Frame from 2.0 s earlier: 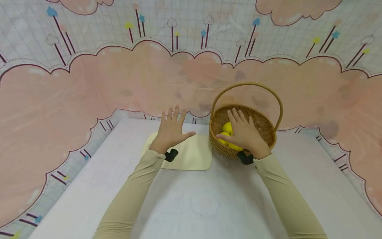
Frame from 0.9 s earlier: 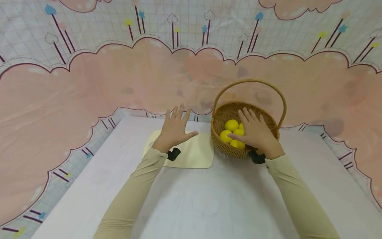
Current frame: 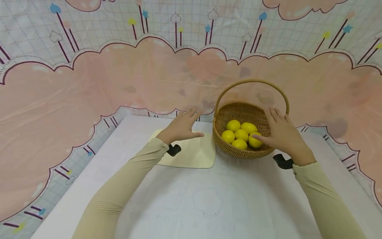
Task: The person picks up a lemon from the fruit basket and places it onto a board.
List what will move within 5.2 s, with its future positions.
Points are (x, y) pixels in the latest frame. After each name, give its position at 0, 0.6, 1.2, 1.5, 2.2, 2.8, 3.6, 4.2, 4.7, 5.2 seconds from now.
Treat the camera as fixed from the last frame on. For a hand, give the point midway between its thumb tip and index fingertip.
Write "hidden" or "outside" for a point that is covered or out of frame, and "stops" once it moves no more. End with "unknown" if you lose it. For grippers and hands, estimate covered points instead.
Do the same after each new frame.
left hand: (200, 122) (217, 117) (242, 116) (245, 125) (242, 139) (243, 140) (242, 142) (238, 139) (239, 143) (241, 144)
right hand: (255, 121) (285, 112) (279, 114) (277, 117) (278, 117) (277, 109) (281, 110) stops

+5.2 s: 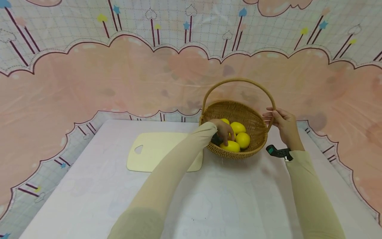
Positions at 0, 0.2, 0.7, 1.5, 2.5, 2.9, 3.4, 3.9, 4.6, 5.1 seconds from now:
yellow lemon: (230, 147) (232, 147) (235, 148) (232, 146) (232, 145) (233, 142) (229, 133) (223, 121) (204, 119) (189, 121)
left hand: (227, 144) (227, 146) (230, 146) (230, 144) (231, 145) (231, 140) (228, 129) (220, 120) (200, 117) (185, 120)

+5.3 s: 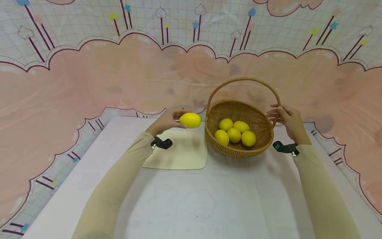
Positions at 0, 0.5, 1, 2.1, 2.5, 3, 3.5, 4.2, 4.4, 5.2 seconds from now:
yellow lemon: (190, 120) (187, 131) (191, 135) stops
left hand: (186, 120) (183, 131) (186, 135) (188, 133) (189, 133) (189, 134) (189, 135) (188, 135) (189, 135) (189, 120)

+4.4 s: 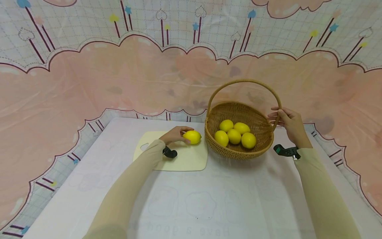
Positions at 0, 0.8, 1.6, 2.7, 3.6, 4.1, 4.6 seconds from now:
left hand: (189, 136) (190, 121) (227, 119) (248, 134) (245, 142) (244, 147) (242, 145)

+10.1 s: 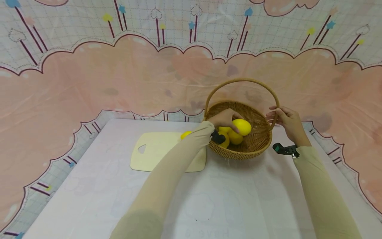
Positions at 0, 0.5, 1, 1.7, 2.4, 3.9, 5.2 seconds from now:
yellow lemon: (241, 127) (233, 120) (217, 120) (182, 118) (168, 130) (169, 137) (169, 138)
left hand: (238, 126) (231, 120) (214, 119) (179, 118) (164, 129) (165, 137) (165, 136)

